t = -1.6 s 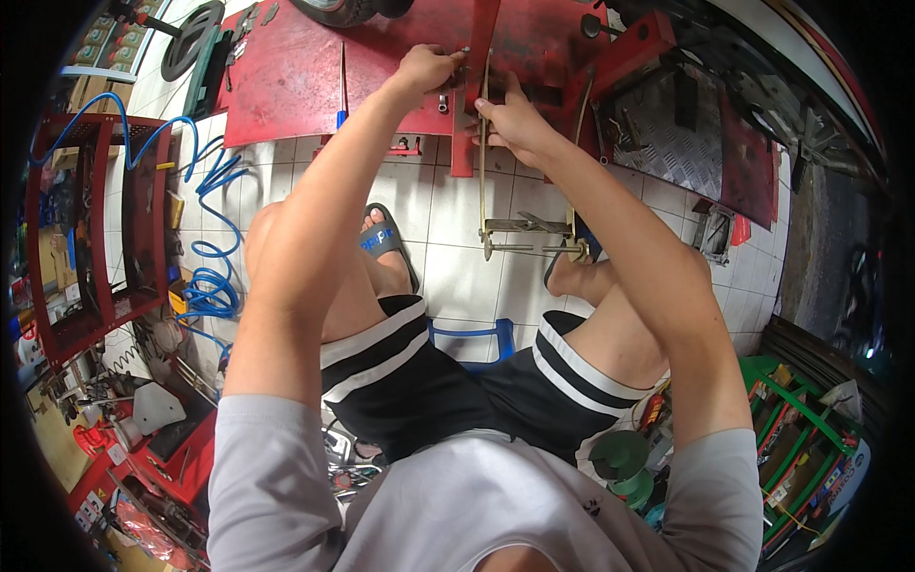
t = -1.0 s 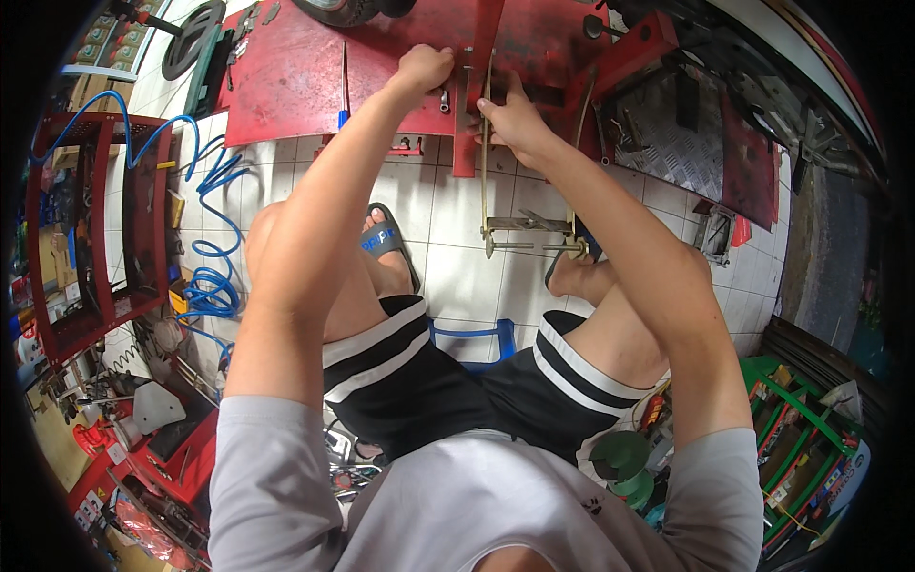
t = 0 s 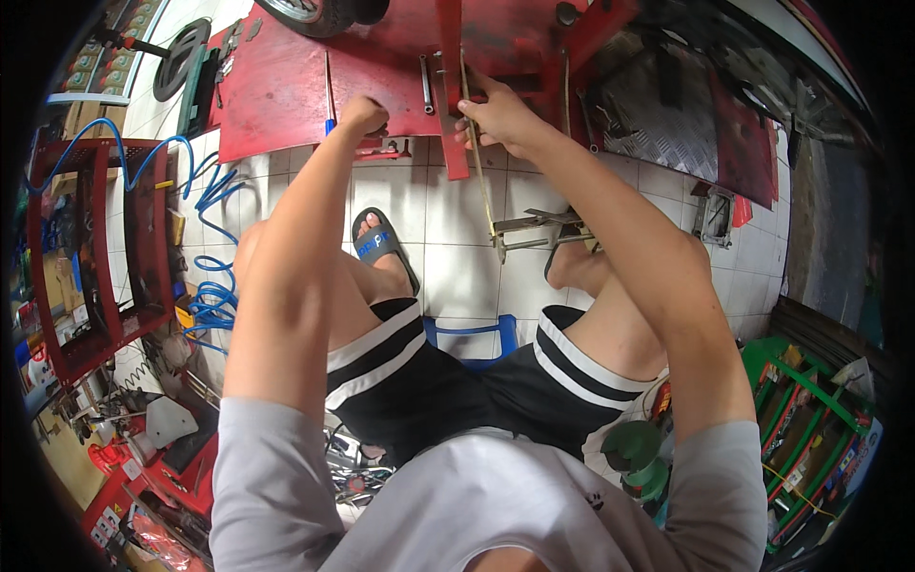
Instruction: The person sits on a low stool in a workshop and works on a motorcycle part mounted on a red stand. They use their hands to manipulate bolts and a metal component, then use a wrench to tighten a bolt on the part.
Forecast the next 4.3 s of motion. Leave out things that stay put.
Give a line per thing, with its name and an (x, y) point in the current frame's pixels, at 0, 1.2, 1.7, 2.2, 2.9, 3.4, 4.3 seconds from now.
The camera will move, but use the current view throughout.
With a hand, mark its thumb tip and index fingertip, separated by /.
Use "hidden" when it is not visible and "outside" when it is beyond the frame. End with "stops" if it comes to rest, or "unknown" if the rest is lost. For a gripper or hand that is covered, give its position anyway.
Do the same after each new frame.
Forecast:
brass-colored metal bracket with long arms: (532, 214) (526, 206) (528, 202) (528, 194) (528, 188) (508, 172) (505, 162)
left hand: (382, 115)/(386, 122) (432, 63)/(444, 65) (468, 76)/(446, 69) (474, 76)/(445, 62) (474, 74)/(444, 58) (464, 76)/(441, 61) (364, 123)/(365, 118)
right hand: (460, 106)/(458, 71) (458, 96)/(464, 64) (461, 95)/(466, 69) (477, 73)/(472, 66) (484, 60)/(481, 60) (566, 123)/(569, 122) (590, 142)/(604, 136)

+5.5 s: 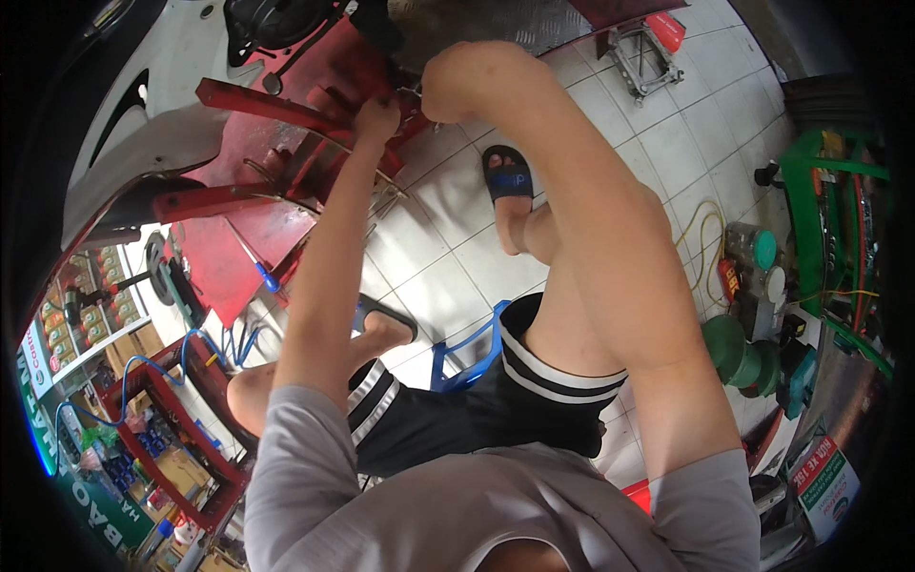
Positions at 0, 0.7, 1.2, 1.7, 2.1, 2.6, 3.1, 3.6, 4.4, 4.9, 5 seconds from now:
brass-colored metal bracket with long arms: (379, 197) (379, 197) (379, 197) (379, 197) (379, 197) (379, 197) (381, 187) (374, 207) (243, 255) (263, 239) (263, 234)
silver open-ended combination wrench: hidden (284, 232) (280, 227) (277, 239) (264, 239) (258, 256) stops
left hand: (391, 104)/(392, 104) (290, 221)/(293, 220) (278, 239)/(282, 239) (273, 247)/(276, 248) (267, 234)/(273, 232) (322, 217)/(316, 210) (380, 204)/(367, 186) (377, 231)/(378, 225) (235, 254)/(237, 232) (237, 237)/(250, 232) (235, 231)/(250, 229)
right hand: (459, 107)/(458, 110) (389, 158)/(403, 160) (395, 143)/(408, 133) (380, 151)/(387, 142) (384, 152)/(393, 143) (394, 149)/(402, 142) (384, 150)/(393, 142) (383, 159)/(389, 147) (330, 182)/(304, 217) (296, 173)/(261, 200) (295, 172)/(264, 193)

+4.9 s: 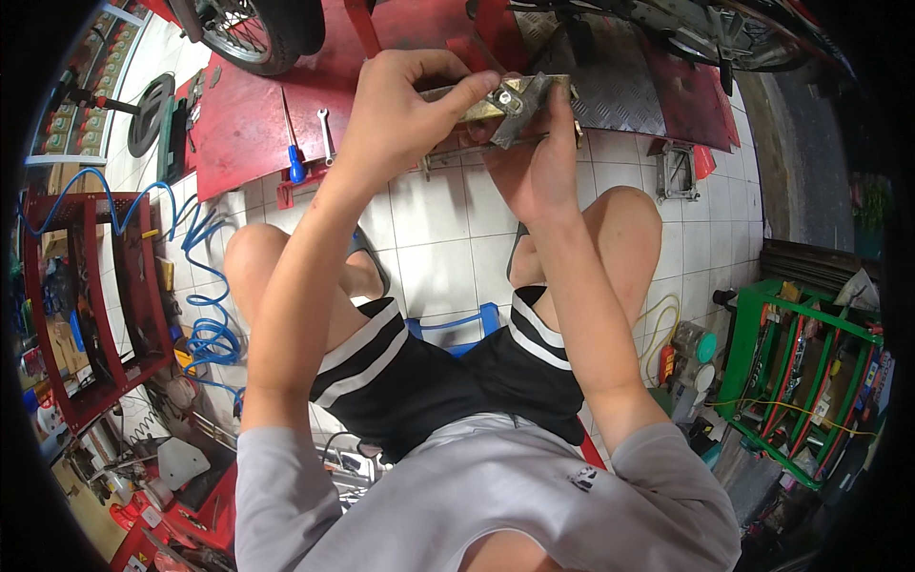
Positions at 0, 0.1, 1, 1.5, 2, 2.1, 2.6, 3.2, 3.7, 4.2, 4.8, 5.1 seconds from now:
brass-colored metal bracket with long arms: (506, 103) (508, 100) (510, 124) (501, 144) (482, 168) (484, 170) (494, 196) (488, 198) (489, 200) (493, 197) (493, 194) (482, 196)
left hand: (489, 81)/(471, 89) (493, 76)/(471, 87) (476, 139)/(475, 121) (488, 164)/(479, 141) (488, 153)/(493, 150) (492, 160)/(497, 153) (503, 186)/(499, 186) (486, 187)/(487, 183) (485, 197)/(494, 184) (495, 195)/(496, 187) (486, 194)/(488, 189) (493, 167)/(495, 166)
right hand: (561, 88)/(509, 77) (559, 87)/(511, 76) (567, 105)/(495, 97) (548, 130)/(494, 129) (493, 170)/(481, 151) (491, 177)/(481, 156) (549, 182)/(501, 166) (542, 179)/(502, 166) (536, 176)/(503, 167) (536, 177)/(510, 168) (540, 177)/(503, 166) (537, 175)/(500, 164)

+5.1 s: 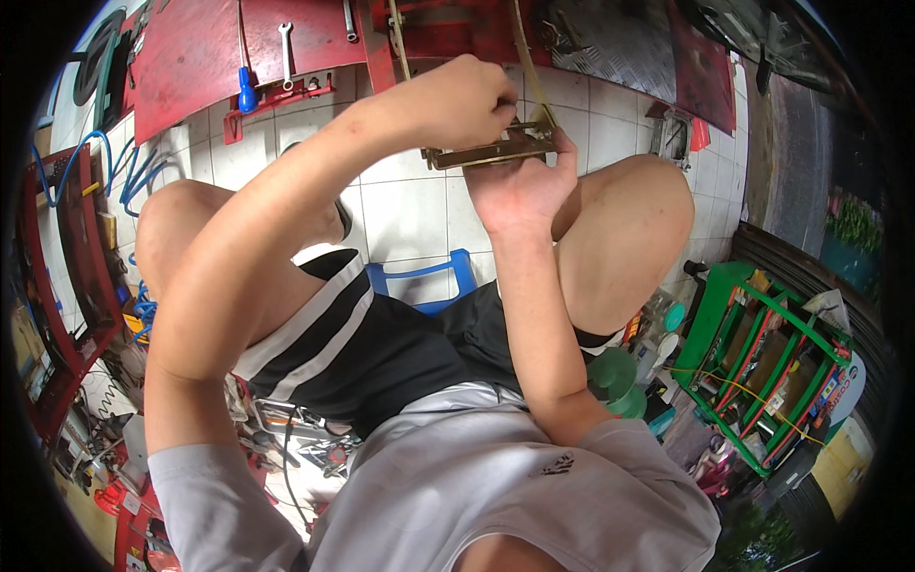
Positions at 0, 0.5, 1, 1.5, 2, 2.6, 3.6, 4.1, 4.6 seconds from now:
brass-colored metal bracket with long arms: (490, 144) (478, 142) (467, 143) (502, 138) (571, 89) outside outside outside outside
left hand: (509, 110)/(507, 107) (542, 66)/(530, 65) (556, 15)/(541, 8) (481, 162)/(508, 131) (562, 123)/(570, 95) outside unknown
right hand: (561, 129)/(516, 107) (540, 135)/(506, 119) (521, 130)/(491, 116) (555, 135)/(513, 115) (621, 101)/(571, 67) outside outside outside outside

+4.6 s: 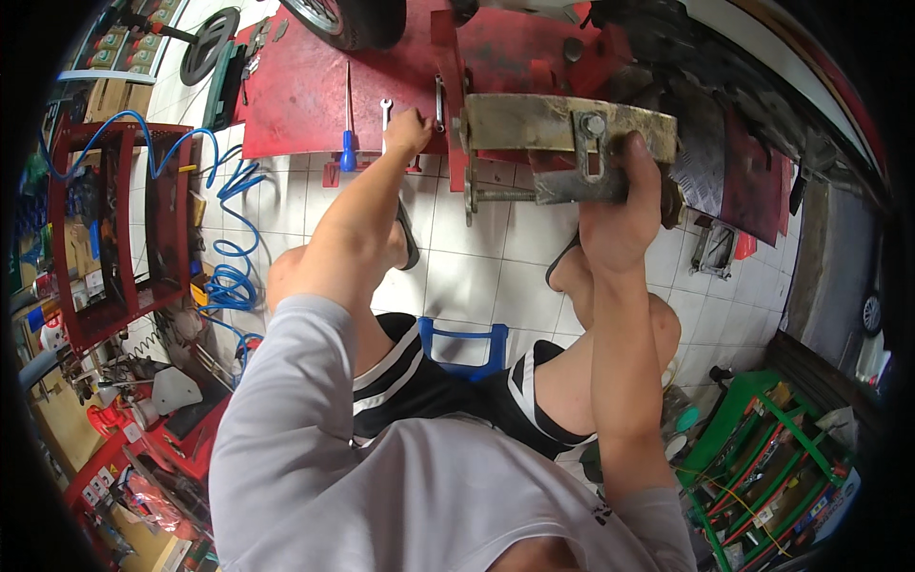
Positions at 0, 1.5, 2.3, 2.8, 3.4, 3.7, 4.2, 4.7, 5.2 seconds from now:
brass-colored metal bracket with long arms: (566, 140) (559, 124) (561, 133) (556, 131) (553, 129) (543, 126) (556, 139) (552, 147) (561, 146)
silver offset ring wrench: (439, 104) (554, 56) (502, 124) (591, 25) (706, 109) (686, 83) (724, 154) (694, 139) (622, 71)
left hand: (427, 122)/(413, 120) (515, 64)/(524, 45) (496, 101)/(486, 81) (542, 34)/(533, 10) (637, 92)/(667, 65) (617, 70)/(636, 44) (634, 109)/(679, 108) (621, 115)/(649, 95) (574, 71)/(570, 24)
right hand: (633, 143)/(598, 120) (593, 117)/(564, 91) (595, 121)/(565, 104) (582, 128)/(559, 102) (654, 131)/(588, 81) (646, 130)/(576, 81) (674, 148)/(595, 82) (651, 160)/(596, 110) (643, 153)/(598, 110)

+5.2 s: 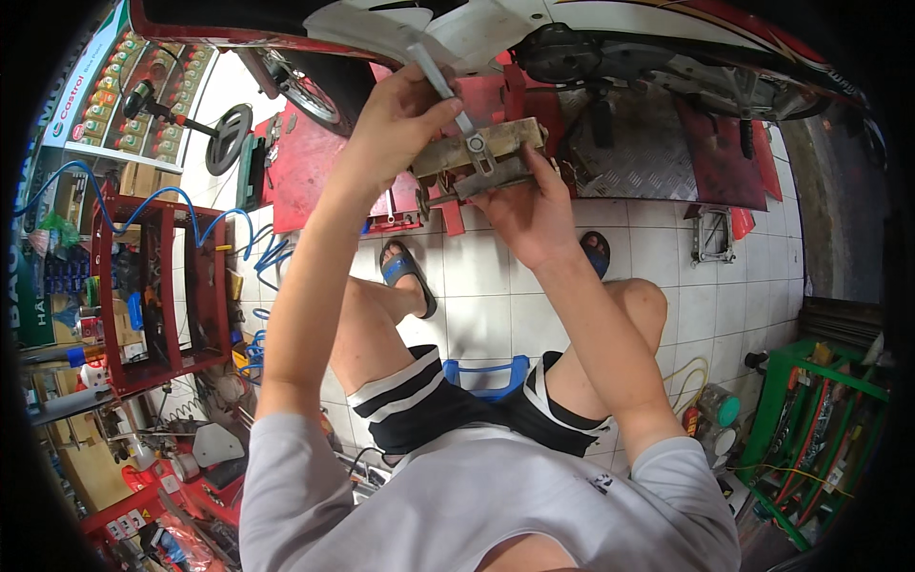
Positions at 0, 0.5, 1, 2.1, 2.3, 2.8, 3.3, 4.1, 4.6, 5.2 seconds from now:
brass-colored metal bracket with long arms: (479, 157) (481, 133) (482, 130) (474, 128) (473, 128) (477, 141) (477, 139) (471, 127) (471, 147) (473, 141)
silver offset ring wrench: (448, 94) (423, 166) (447, 165) (476, 186) (517, 171) (400, 131) (406, 110) (511, 183) (535, 97) (485, 66)
left hand: (461, 106)/(457, 79) (445, 162)/(428, 156) (451, 183)/(468, 146) (479, 183)/(479, 171) (498, 166)/(500, 161) (414, 134)/(418, 121) (415, 119)/(419, 110) (495, 185)/(503, 173) (531, 103)/(522, 90) (494, 69)/(494, 66)
right hand: (534, 141)/(497, 126) (532, 125)/(498, 112) (530, 121)/(494, 110) (527, 124)/(495, 117) stops

